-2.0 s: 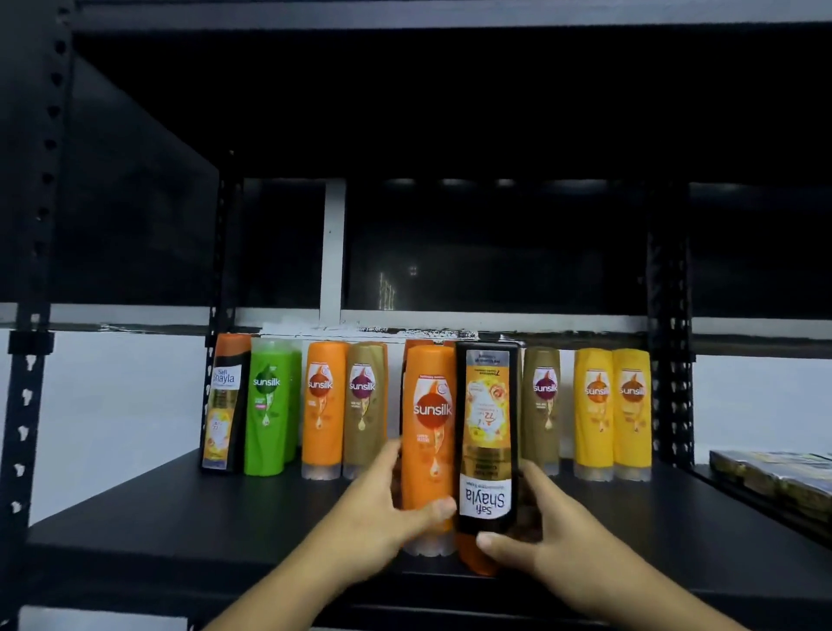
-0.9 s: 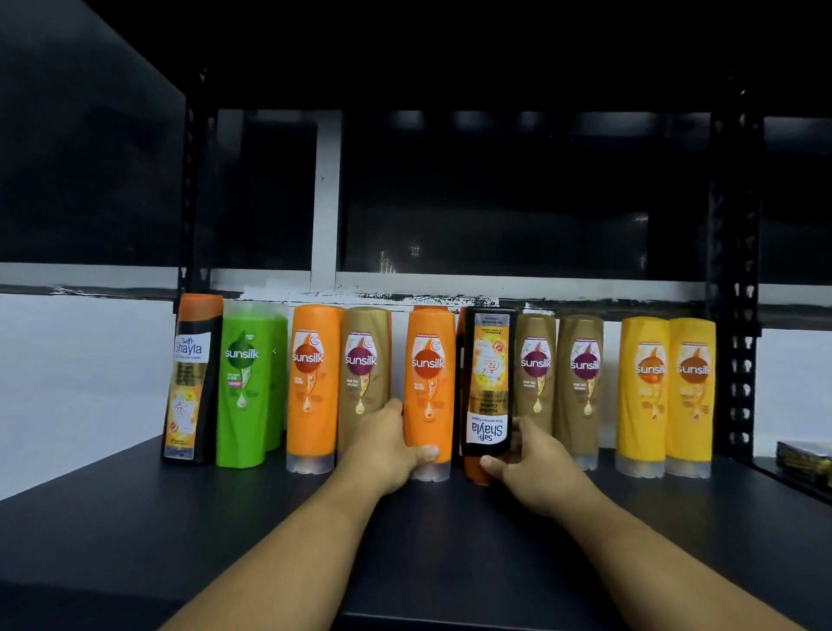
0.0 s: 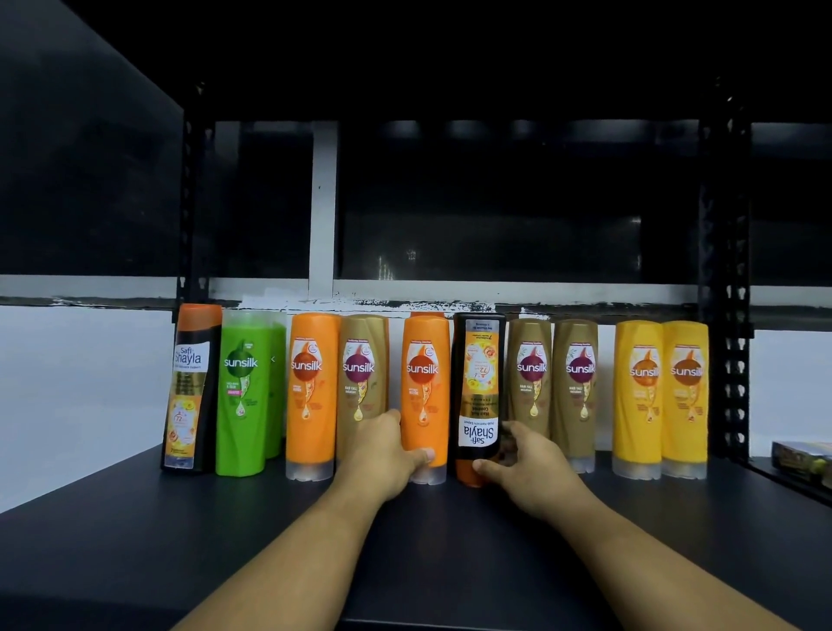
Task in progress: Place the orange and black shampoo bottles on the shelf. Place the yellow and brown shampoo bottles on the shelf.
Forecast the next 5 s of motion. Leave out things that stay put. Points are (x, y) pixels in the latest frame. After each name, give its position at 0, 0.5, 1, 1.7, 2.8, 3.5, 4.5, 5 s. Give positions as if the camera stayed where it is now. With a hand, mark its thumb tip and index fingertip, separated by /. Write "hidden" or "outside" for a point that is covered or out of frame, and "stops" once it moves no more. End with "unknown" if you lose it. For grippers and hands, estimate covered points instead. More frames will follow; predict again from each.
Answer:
left hand: (435, 449)/(408, 421) (436, 450)/(407, 418) (437, 449)/(405, 409) (435, 451)/(406, 416) outside unknown
right hand: (477, 461)/(491, 420) (475, 460)/(487, 423) (473, 460)/(487, 422) (472, 460)/(486, 421) outside unknown

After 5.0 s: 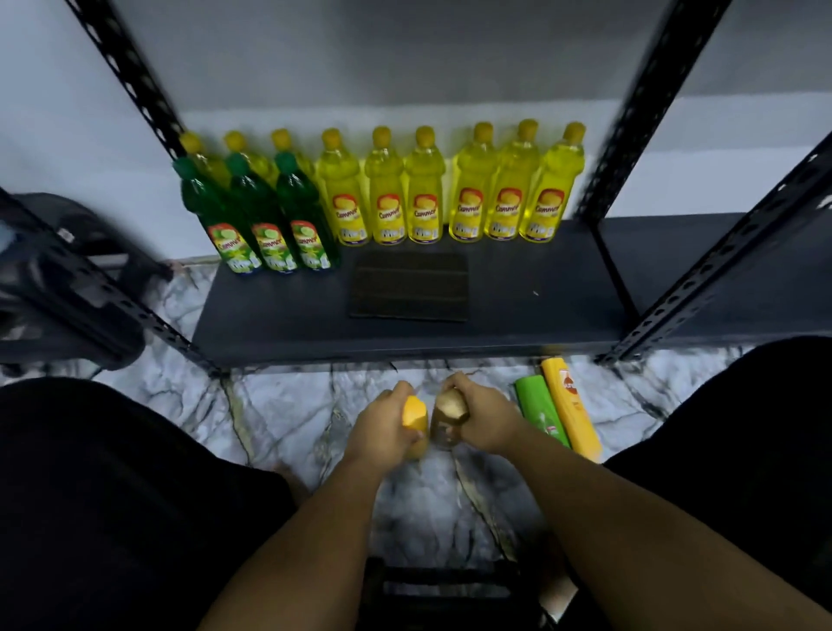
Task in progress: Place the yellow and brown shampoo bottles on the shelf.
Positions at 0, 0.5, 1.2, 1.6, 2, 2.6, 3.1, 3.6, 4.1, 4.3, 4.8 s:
yellow Sunsilk bottle: (415, 424) (401, 452) (399, 355) outside outside outside outside outside outside outside outside
brown Sunsilk bottle: (449, 416) (434, 439) (460, 351) outside hidden hidden hidden outside outside outside outside
left hand: (419, 436)/(412, 401) (406, 438)/(409, 410) (431, 326)/(406, 300) outside unknown
right hand: (452, 427)/(448, 392) (446, 440)/(444, 406) (457, 329)/(471, 300) outside unknown

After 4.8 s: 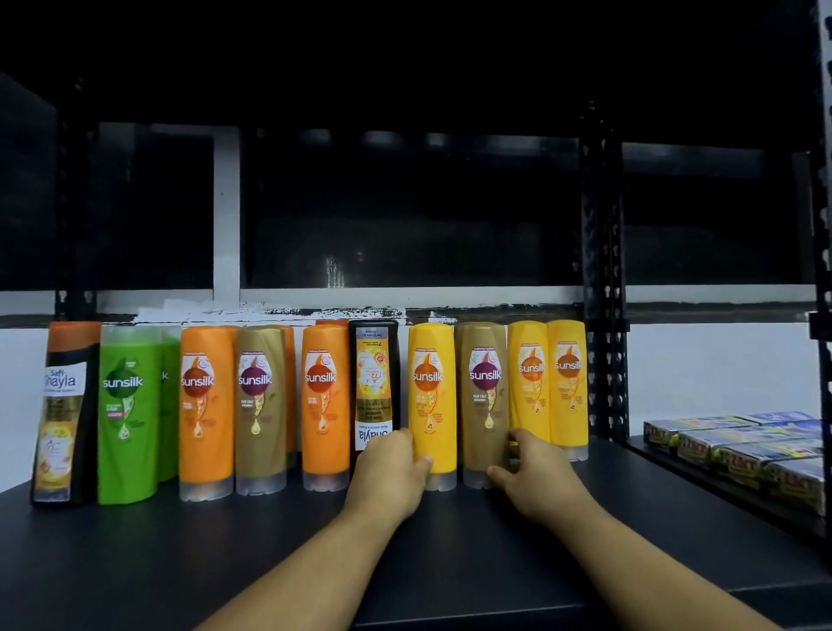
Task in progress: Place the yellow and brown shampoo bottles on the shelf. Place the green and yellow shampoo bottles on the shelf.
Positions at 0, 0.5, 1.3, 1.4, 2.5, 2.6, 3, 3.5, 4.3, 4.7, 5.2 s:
left hand: (431, 449)/(418, 441) (441, 484)/(427, 477) outside outside outside outside outside outside outside outside outside
right hand: (488, 467)/(504, 431) (495, 482)/(506, 480) outside outside outside outside unknown

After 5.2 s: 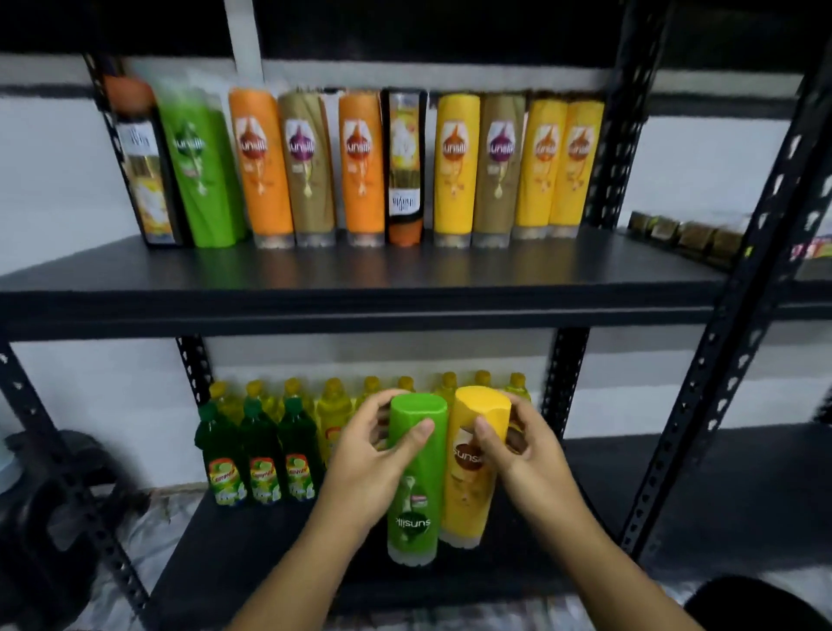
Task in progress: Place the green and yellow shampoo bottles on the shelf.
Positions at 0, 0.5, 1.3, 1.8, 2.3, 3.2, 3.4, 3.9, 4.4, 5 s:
green Sunsilk bottle: (416, 477) (447, 142) (455, 174) (553, 183) (557, 179) (551, 179) stops
yellow Sunsilk bottle: (473, 466) (525, 150) (515, 177) (597, 182) (598, 179) (593, 180) stops
left hand: (432, 422)/(414, 394) (468, 12)/(441, 23) (467, 242)/(453, 198) (562, 236)/(533, 201) (565, 225)/(536, 209) (544, 221)/(526, 212) (543, 222)/(525, 217) (523, 260)/(509, 258) (420, 263)/(396, 257) (419, 265)/(409, 253)
right hand: (476, 419)/(481, 396) (550, 26)/(529, 46) (494, 244)/(506, 201) (573, 240)/(583, 213) (582, 228)/(595, 205) (585, 230)/(599, 204) (585, 232)/(596, 210) (564, 255)/(570, 259) (436, 264)/(439, 257) (439, 263)/(441, 263)

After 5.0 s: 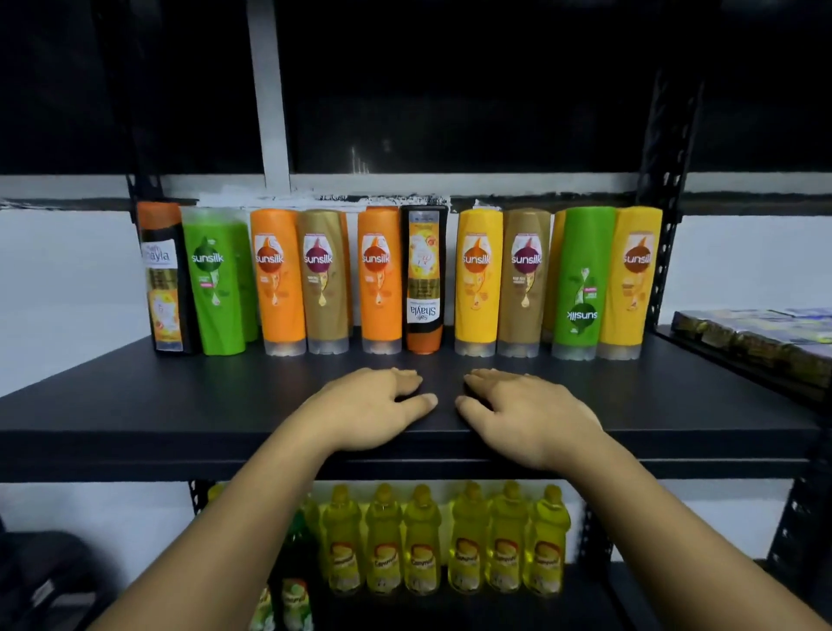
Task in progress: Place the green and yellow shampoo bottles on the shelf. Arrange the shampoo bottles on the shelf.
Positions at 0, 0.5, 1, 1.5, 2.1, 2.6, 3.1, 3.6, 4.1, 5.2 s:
left hand: (437, 394)/(426, 370) (430, 392)/(425, 365) (454, 331)/(435, 322) (592, 126)/(520, 169) (529, 41)/(477, 96) outside outside outside outside outside
right hand: (460, 394)/(463, 385) (465, 391)/(464, 368) (533, 301)/(522, 306) (725, 68)/(657, 142) outside/(573, 56) outside outside outside outside outside

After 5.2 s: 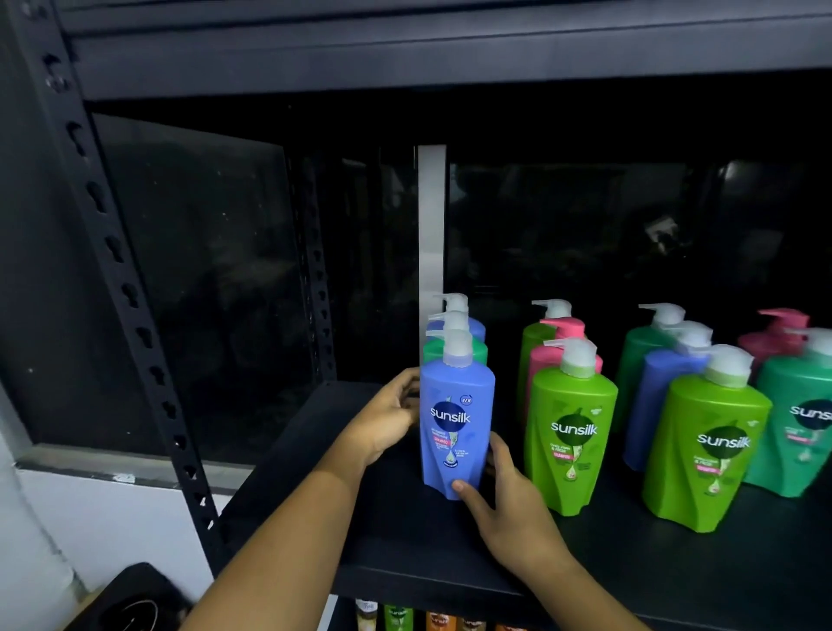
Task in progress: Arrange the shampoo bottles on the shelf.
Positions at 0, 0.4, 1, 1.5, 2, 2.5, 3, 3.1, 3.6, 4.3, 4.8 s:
teal Sunsilk pump bottle: (435, 354) (416, 385) (369, 389) stops
blue Sunsilk pump bottle: (455, 423) (455, 424) (455, 425) (452, 405) (453, 392) stops
lime green Sunsilk pump bottle: (569, 436) (569, 436) (569, 436) (569, 436) (569, 436) (569, 436) (569, 436) (569, 436) (548, 434) (520, 425) (517, 427)
pink Sunsilk pump bottle: (539, 364) (539, 364) (539, 364) (539, 364) (539, 364) (539, 364) (539, 364) (539, 364) (539, 364) (553, 401) (602, 447)
left hand: (432, 409)/(440, 376) (408, 402)/(418, 376) (369, 450)/(374, 442) (449, 461)/(435, 414) (450, 445)/(436, 397) (454, 442)/(437, 409) (460, 526)/(456, 486) (483, 541)/(477, 499) (564, 506)/(515, 424) (541, 488)/(497, 424) (524, 486)/(494, 418)
right hand: (456, 485)/(479, 430) (455, 486)/(478, 431) (461, 486)/(477, 430) (466, 483)/(482, 441) (457, 488)/(471, 458) (456, 489)/(469, 457) (510, 561)/(500, 519) (551, 563)/(540, 540) (593, 514)/(575, 468) (553, 451)/(574, 412) (604, 510)/(621, 475)

